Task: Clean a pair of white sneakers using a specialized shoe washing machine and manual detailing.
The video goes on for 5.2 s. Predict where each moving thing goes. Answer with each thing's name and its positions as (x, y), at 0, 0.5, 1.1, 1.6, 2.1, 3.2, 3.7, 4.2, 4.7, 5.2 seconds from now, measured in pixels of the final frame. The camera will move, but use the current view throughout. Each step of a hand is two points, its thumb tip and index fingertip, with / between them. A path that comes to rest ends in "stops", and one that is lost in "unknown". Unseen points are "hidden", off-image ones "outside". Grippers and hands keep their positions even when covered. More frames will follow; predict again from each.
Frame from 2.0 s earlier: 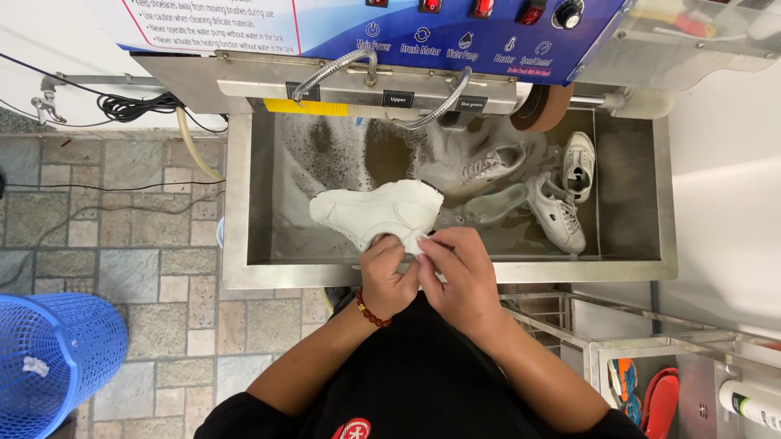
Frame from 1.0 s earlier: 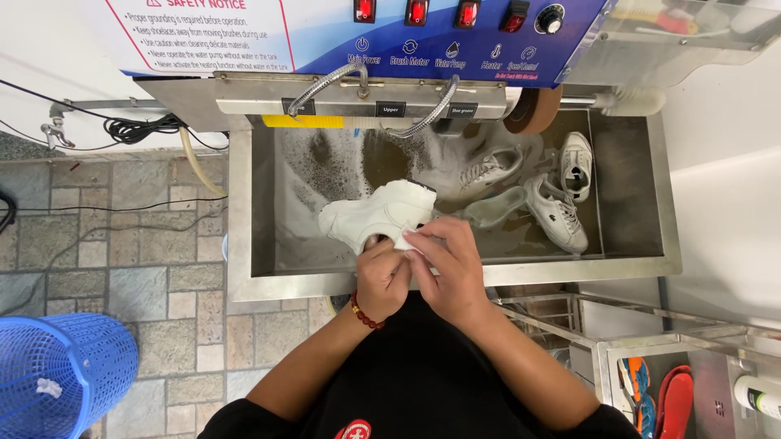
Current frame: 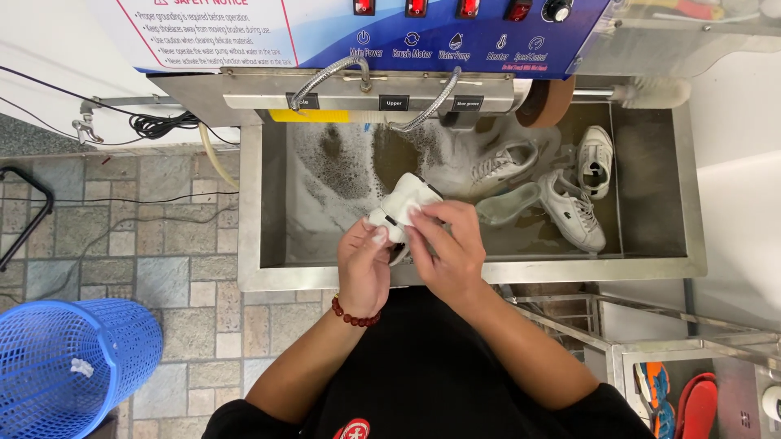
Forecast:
white laceless sneaker: (403, 210) (398, 214) (390, 215) (382, 220) (373, 226) (372, 225) (368, 218) (401, 217) (414, 217) (416, 220)
small white cleaning sponge: (406, 216) (414, 235) (426, 241) (425, 246) (424, 230) (435, 232) (422, 245) (434, 237) (442, 239) (441, 234)
left hand: (380, 229)/(393, 216) (358, 212)/(387, 204) (387, 255)/(396, 220) (414, 261)/(418, 245) (430, 268)/(429, 253) (423, 268)/(421, 261) (422, 263)/(413, 260) (419, 260)/(424, 252) (387, 239)/(408, 212) (415, 255)/(425, 249)
right hand: (412, 226)/(416, 214) (415, 241)/(419, 236) (426, 249)/(431, 239) (429, 254)/(428, 241) (424, 252)/(419, 234) (433, 247)/(430, 233) (433, 253)/(431, 240) (438, 247)/(441, 240) (443, 248)/(452, 242) (443, 245)/(446, 236)

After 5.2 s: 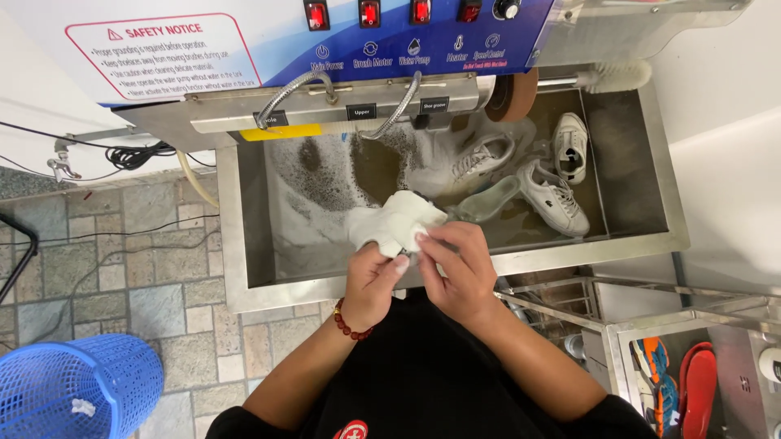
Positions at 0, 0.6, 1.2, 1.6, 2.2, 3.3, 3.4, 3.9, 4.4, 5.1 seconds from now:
white laceless sneaker: (395, 224) (374, 220) (389, 222) (404, 196) (404, 194) (366, 183) (358, 191) (349, 183) (345, 179) (358, 189)
small white cleaning sponge: (416, 237) (405, 261) (447, 223) (438, 201) (451, 201) (382, 203) (389, 219) (370, 237) (371, 233) (386, 199)
left hand: (398, 260)/(408, 252) (417, 277)/(418, 245) (410, 299)/(413, 285) (422, 297)/(407, 275) (375, 220)/(387, 225) (375, 243)/(380, 243) (364, 241)/(370, 237) (336, 227)/(346, 230) (333, 221)/(338, 230) (366, 245)/(370, 243)
right hand: (421, 247)/(421, 238) (414, 269)/(408, 257) (453, 213)/(441, 200) (441, 203)/(435, 196) (451, 208)/(455, 191) (390, 218)/(392, 205) (389, 233)/(391, 221) (379, 247)/(372, 236) (383, 244)/(378, 233) (384, 211)/(388, 195)

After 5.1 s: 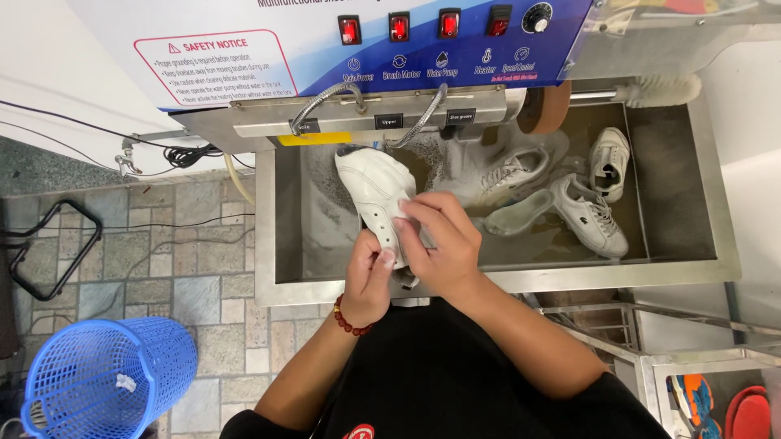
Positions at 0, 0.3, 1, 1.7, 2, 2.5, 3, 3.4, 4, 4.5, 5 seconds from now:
white laceless sneaker: (378, 198) (378, 202) (362, 203) (364, 202) (366, 204) (365, 203) (355, 205) (352, 204) (349, 207) (355, 204) (348, 203)
small white cleaning sponge: (402, 207) (405, 218) (402, 243) (416, 251) (401, 258) (392, 251) (429, 255) (415, 256) (408, 241) (423, 256) (417, 259)
left hand: (384, 251)/(388, 250) (382, 258)/(388, 255) (348, 245)/(354, 247) (345, 239)/(351, 242) (350, 241)/(355, 245) (358, 246)/(362, 249) (326, 232)/(331, 236) (326, 235)/(335, 233) (320, 235)/(330, 235) (322, 233)/(333, 227) (301, 224)/(314, 219)
right hand: (400, 219)/(404, 204) (404, 226)/(408, 212) (405, 257)/(404, 242) (419, 267)/(416, 252) (409, 267)/(406, 252) (401, 265)/(398, 250) (434, 268)/(435, 255) (415, 264)/(418, 250) (409, 256)/(412, 242) (431, 267)/(435, 254) (423, 270)/(427, 259)

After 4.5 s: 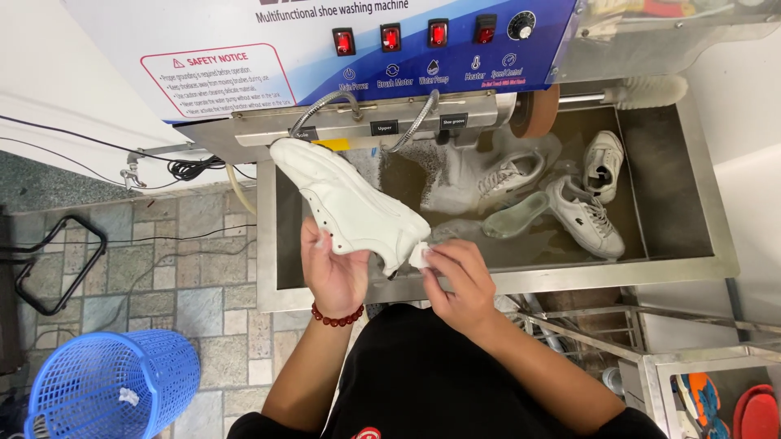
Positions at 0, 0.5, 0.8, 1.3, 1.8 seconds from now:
white laceless sneaker: (351, 205) (344, 204) (350, 202) (357, 197) (382, 197)
small white cleaning sponge: (419, 255) (413, 259) (405, 246) (384, 248) (381, 228)
left hand: (319, 234)/(330, 227) (299, 225)/(311, 219) (316, 226)/(329, 209) (351, 231)/(351, 238) (366, 237)/(379, 247)
right hand: (426, 266)/(430, 253) (419, 269)/(422, 258) (407, 257)/(407, 245) (400, 252)/(398, 238) (388, 240)/(381, 228)

